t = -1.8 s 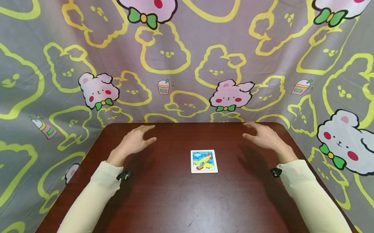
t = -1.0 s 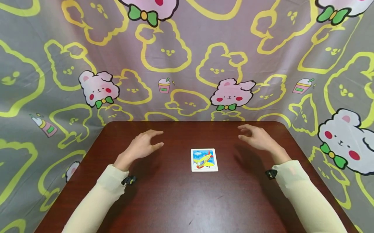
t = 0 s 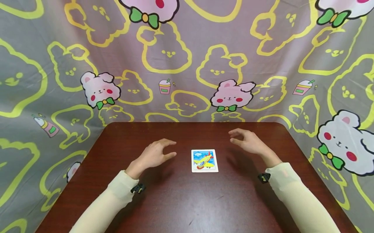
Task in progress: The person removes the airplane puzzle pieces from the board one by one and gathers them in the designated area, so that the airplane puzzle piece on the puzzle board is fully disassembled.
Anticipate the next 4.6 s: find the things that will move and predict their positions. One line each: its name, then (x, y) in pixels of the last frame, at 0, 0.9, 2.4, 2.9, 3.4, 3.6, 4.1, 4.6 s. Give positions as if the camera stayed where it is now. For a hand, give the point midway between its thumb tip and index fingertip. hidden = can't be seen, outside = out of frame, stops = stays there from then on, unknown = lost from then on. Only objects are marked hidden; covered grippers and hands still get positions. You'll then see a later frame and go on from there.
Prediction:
left hand: (176, 149) (186, 158) (197, 168) (198, 171) (199, 173) stops
right hand: (229, 137) (222, 141) (208, 147) (204, 148) (201, 150) (199, 150) stops

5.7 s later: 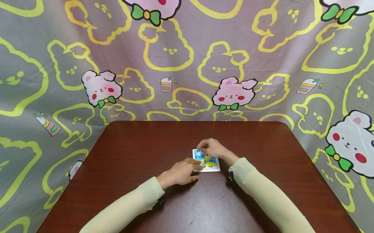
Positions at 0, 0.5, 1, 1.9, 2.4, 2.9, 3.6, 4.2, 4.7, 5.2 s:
blue puzzle corner piece with white cloud: (198, 154) (198, 154) (198, 154) (198, 153) (199, 152) (201, 152) (210, 149) (219, 149) (222, 151) (223, 151)
right hand: (200, 150) (199, 150) (199, 150) (198, 151) (199, 151) (202, 149) (211, 147) (220, 147) (224, 148) (224, 149)

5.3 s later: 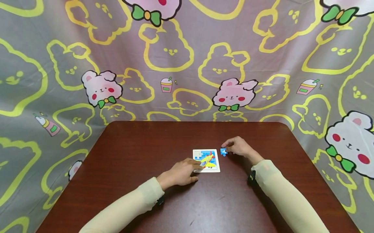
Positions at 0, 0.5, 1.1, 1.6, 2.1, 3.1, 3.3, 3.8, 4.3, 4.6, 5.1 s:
right hand: (224, 149) (225, 149) (219, 148) (214, 149) (209, 149) (206, 151) stops

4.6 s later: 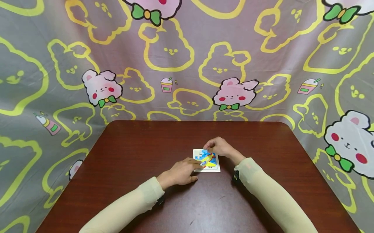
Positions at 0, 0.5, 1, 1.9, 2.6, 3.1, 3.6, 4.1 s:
blue sky puzzle edge piece: (205, 152) (206, 152) (209, 151) (223, 149) (233, 149) stops
right hand: (206, 151) (206, 150) (210, 148) (224, 147) (235, 146) (236, 147) (235, 147) (228, 147)

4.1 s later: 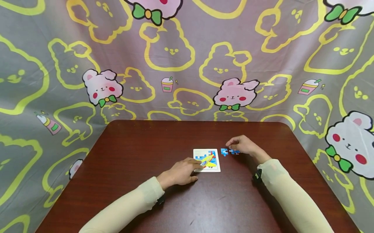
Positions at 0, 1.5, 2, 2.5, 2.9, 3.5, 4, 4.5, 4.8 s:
right hand: (229, 147) (208, 154) (209, 154) (209, 152) (209, 154) (211, 151) (211, 152) (212, 156) (212, 156)

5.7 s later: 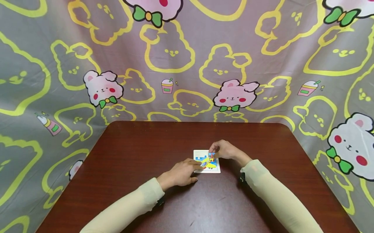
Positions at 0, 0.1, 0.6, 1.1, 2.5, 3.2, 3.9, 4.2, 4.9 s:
puzzle corner piece with red airplane tail: (212, 155) (212, 155) (212, 155) (213, 154) (232, 149) (240, 150) (245, 152) stops
right hand: (212, 156) (211, 156) (212, 154) (215, 152) (232, 146) (241, 147) (246, 149) (245, 149) (241, 148)

